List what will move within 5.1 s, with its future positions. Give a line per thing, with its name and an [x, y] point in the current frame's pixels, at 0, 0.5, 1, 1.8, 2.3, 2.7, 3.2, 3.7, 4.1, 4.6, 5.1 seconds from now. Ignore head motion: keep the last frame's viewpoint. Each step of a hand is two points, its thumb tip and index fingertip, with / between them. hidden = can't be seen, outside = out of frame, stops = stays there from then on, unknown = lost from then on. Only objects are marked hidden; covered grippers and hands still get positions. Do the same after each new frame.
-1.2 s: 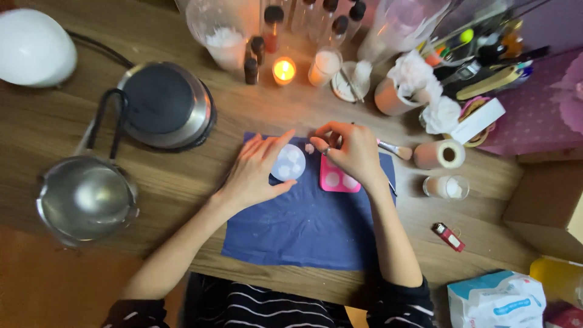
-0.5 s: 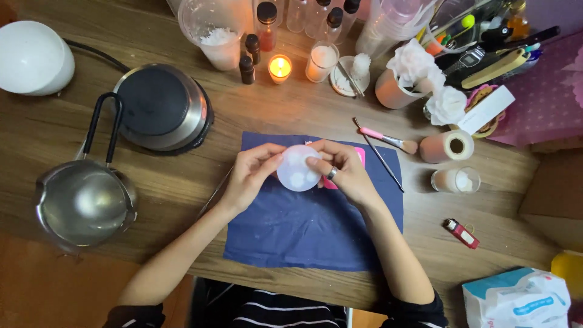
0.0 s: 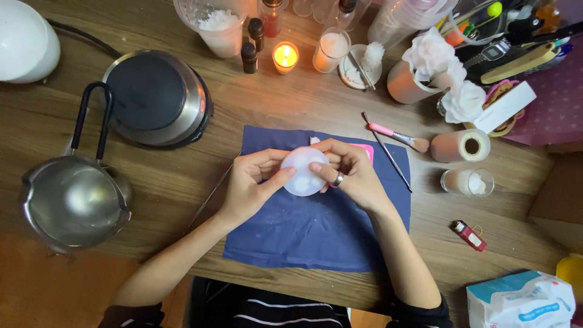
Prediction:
round translucent silicone mold: [304, 171] [298, 155] [301, 162] [303, 163] [299, 167] [301, 166] [305, 161] [304, 161] [299, 144] [299, 152] [298, 154]
left hand: [297, 167]/[302, 158] [284, 161]/[288, 155] [289, 166]/[294, 168] [295, 170]/[300, 170] [292, 167]/[293, 172] [286, 160]/[287, 170] [289, 160]/[294, 168] [290, 159]/[296, 158] [285, 157]/[285, 146] [290, 172]/[273, 130] [289, 174]/[273, 131]
right hand: [310, 168]/[305, 154] [302, 170]/[303, 157] [305, 167]/[303, 153] [298, 171]/[305, 155] [291, 176]/[297, 162] [291, 174]/[299, 163] [295, 170]/[300, 157] [297, 169]/[294, 161] [301, 168]/[306, 158] [295, 176]/[303, 158] [297, 176]/[304, 160]

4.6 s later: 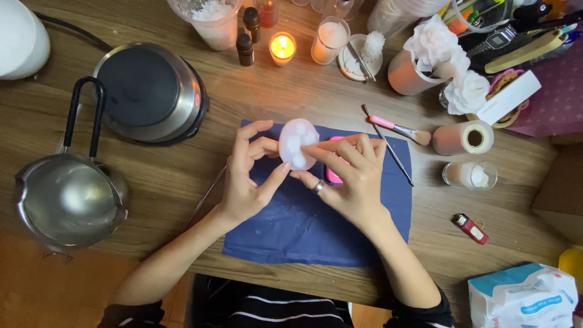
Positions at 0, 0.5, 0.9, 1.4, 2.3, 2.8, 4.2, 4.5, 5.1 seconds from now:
round translucent silicone mold: [299, 144] [298, 147] [298, 146] [299, 147] [301, 148] [297, 150] [291, 152] stops
left hand: [289, 164]/[271, 122] [288, 167]/[272, 123] [286, 166]/[270, 122] [290, 163]/[273, 118] [289, 158]/[277, 127] [289, 155]/[291, 136] [282, 158]/[277, 152] [280, 157]/[276, 149] [280, 156]/[280, 140]
right hand: [295, 169]/[303, 150] [297, 169]/[304, 152] [299, 167]/[305, 152] [312, 167]/[305, 155] [305, 157]/[307, 156] [303, 163]/[303, 159] [295, 174]/[289, 169] stops

